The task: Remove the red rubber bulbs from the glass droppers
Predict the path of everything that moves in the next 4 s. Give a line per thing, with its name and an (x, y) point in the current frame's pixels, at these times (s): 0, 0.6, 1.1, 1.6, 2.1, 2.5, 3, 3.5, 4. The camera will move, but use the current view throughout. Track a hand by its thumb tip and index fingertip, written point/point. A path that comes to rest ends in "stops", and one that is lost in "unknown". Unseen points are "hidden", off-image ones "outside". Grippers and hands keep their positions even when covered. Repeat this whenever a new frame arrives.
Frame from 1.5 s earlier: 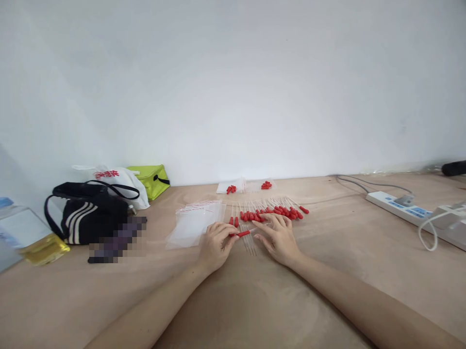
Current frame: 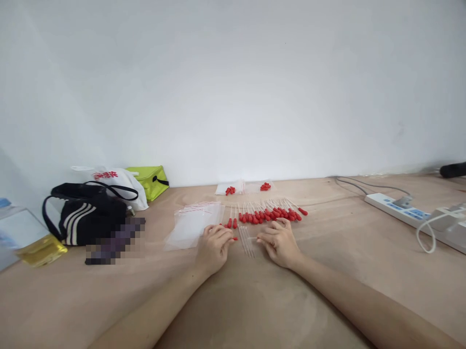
red rubber bulb: (234, 238) (213, 219) (216, 227) hidden hidden hidden hidden hidden hidden
glass dropper tube: (256, 239) (256, 230) (253, 236) (252, 241) (252, 241) hidden hidden hidden hidden
red rubber bulb: (230, 223) (230, 223) (230, 223) (233, 227) (236, 232) (239, 236) (242, 242) (242, 247) (227, 244)
glass dropper tube: (231, 212) (231, 212) (231, 212) (228, 208) (225, 204) (251, 231) (254, 243) (254, 246) (263, 238)
left hand: (233, 239)/(236, 244) (213, 223)/(214, 218) (222, 225)/(219, 225) (230, 220)/(226, 221) (225, 213)/(223, 221) (237, 239)/(239, 240) (243, 244)/(245, 241) (240, 246)/(240, 251) (227, 242)/(230, 246)
right hand: (259, 240)/(257, 243) (262, 233)/(261, 236) (252, 242)/(252, 234) (256, 239)/(252, 234) (262, 234)/(258, 234) (255, 241)/(253, 220) (257, 242)/(253, 243) (258, 246)/(257, 250) (267, 239)/(264, 242)

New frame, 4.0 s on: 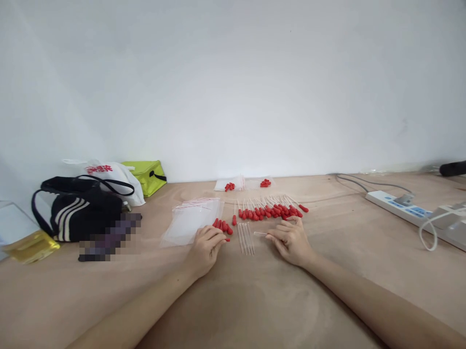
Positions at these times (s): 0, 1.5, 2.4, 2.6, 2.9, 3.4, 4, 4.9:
glass dropper tube: (263, 235) (252, 238) hidden hidden hidden hidden hidden hidden
red rubber bulb: (234, 220) (225, 212) (239, 236) (240, 235) (240, 236) (242, 241) (222, 234) (219, 217)
glass dropper tube: (235, 209) (238, 209) (251, 237) (252, 236) (251, 237) (255, 241) (263, 229) (252, 234)
left hand: (226, 239)/(230, 242) (225, 217)/(226, 217) (237, 239)/(241, 236) (237, 237)/(241, 233) (238, 237)/(243, 232) (242, 241)/(243, 244) (226, 235)/(231, 238) (223, 220)/(219, 219)
right hand: (267, 236)/(264, 239) (264, 224)/(264, 215) (255, 237)/(251, 235) (256, 238)/(252, 236) (254, 238)/(249, 236) (259, 240)/(257, 243) (267, 232)/(265, 238) (251, 239)/(251, 235)

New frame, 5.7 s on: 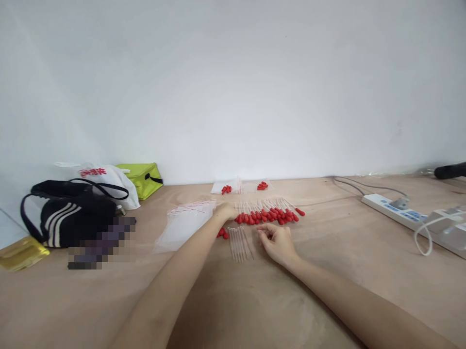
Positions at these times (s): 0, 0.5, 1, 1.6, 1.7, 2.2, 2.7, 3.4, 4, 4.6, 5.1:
red rubber bulb: hidden (225, 229) (236, 242) (222, 243) (218, 237) (204, 225) hidden hidden hidden hidden hidden
glass dropper tube: hidden (241, 224) (249, 243) (262, 242) (258, 235) (256, 234) (249, 244) hidden hidden hidden hidden
red rubber bulb: hidden (217, 215) (217, 215) (217, 215) (217, 215) (217, 215) (216, 214) (233, 241) (239, 251) (207, 222) (206, 223)
glass dropper tube: hidden (227, 208) (227, 208) (227, 208) (227, 208) (227, 208) (225, 206) (249, 238) (252, 250) (261, 233) (254, 239)
right hand: (261, 231)/(256, 233) (259, 232)/(264, 213) (253, 242)/(250, 243) (263, 242)/(263, 248) (266, 238)/(264, 242) (260, 235)/(257, 237) (257, 234)/(254, 245) (254, 247)/(250, 231) (257, 250)/(257, 254) (268, 237)/(261, 238) (256, 240)/(257, 244)

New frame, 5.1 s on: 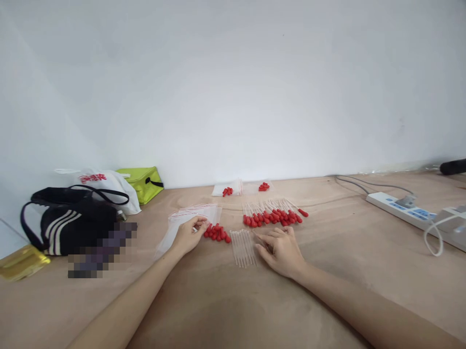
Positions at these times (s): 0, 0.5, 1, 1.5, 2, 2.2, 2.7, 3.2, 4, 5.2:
red rubber bulb: hidden hidden hidden (232, 224) (246, 246) (247, 250) (248, 253) (234, 244) (214, 231) hidden
glass dropper tube: hidden hidden hidden (247, 219) (259, 247) (259, 250) (259, 254) (263, 245) (256, 245) (258, 248)
left hand: (209, 222)/(208, 222) (225, 223)/(223, 223) (248, 226)/(251, 222) (228, 227)/(231, 224) (243, 254)/(246, 241) (248, 253)/(251, 247) (246, 252)/(244, 257) (232, 245)/(236, 245) (223, 227)/(222, 227) (233, 228)/(231, 231)
right hand: (259, 243)/(260, 247) (263, 239)/(260, 236) (267, 238)/(261, 234) (267, 240)/(262, 223) (260, 247)/(255, 247) (259, 250)/(256, 251) (261, 253)/(260, 256) (268, 245)/(265, 248) (253, 252)/(255, 243) (266, 242)/(268, 216)

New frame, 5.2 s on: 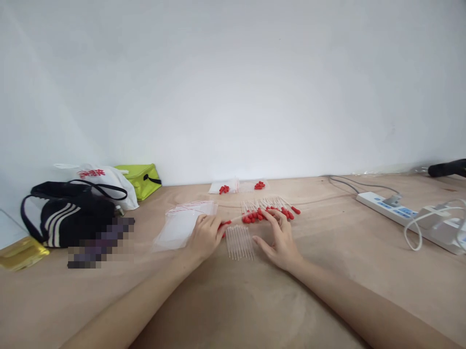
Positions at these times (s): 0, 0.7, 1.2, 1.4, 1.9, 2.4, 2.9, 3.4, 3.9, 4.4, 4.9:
red rubber bulb: (226, 224) (237, 249) (238, 251) (238, 252) (221, 238) (199, 223) hidden hidden hidden hidden hidden
glass dropper tube: (241, 218) (249, 249) (250, 251) (250, 252) (261, 234) (254, 235) (253, 243) hidden hidden hidden hidden
red rubber bulb: hidden hidden hidden hidden hidden hidden hidden (245, 218) (231, 228) (239, 243) (239, 249)
glass dropper tube: hidden hidden hidden hidden hidden hidden hidden hidden (243, 220) (252, 243) (251, 249)
left hand: (228, 224)/(226, 226) (237, 248)/(239, 250) (236, 249)/(235, 256) (237, 250)/(236, 256) (219, 237)/(226, 229) (202, 221)/(199, 219) (201, 220)/(203, 217) (252, 221)/(244, 221) (226, 230)/(227, 235) (233, 244)/(236, 240) (240, 250)/(239, 254)
right hand: (259, 237)/(261, 213) (252, 249)/(250, 251) (255, 251)/(255, 255) (256, 252)/(257, 257) (268, 235)/(261, 236) (259, 239)/(252, 233) (263, 232)/(256, 231) (268, 233)/(262, 230) (263, 237)/(258, 221) (253, 245)/(249, 243) (254, 249)/(254, 251)

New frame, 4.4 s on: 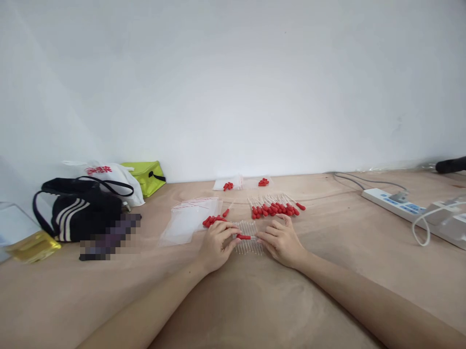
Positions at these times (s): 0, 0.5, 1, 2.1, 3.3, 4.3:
red rubber bulb: (245, 238) (245, 244) (232, 236) (206, 222) hidden hidden
glass dropper tube: (257, 238) (256, 244) (270, 234) (262, 236) hidden hidden
red rubber bulb: (226, 213) (226, 213) (226, 213) (226, 213) (246, 238) (205, 210)
glass dropper tube: (232, 205) (232, 205) (232, 205) (232, 205) (258, 238) (267, 221)
left hand: (239, 238)/(241, 235) (245, 245)/(244, 248) (234, 238)/(237, 240) (213, 208)/(211, 210) (247, 240)/(241, 242) (204, 215)/(207, 208)
right hand: (259, 239)/(255, 237) (260, 244)/(259, 246) (272, 235)/(269, 240) (271, 222)/(267, 236) (259, 240)/(254, 234) (274, 228)/(265, 224)

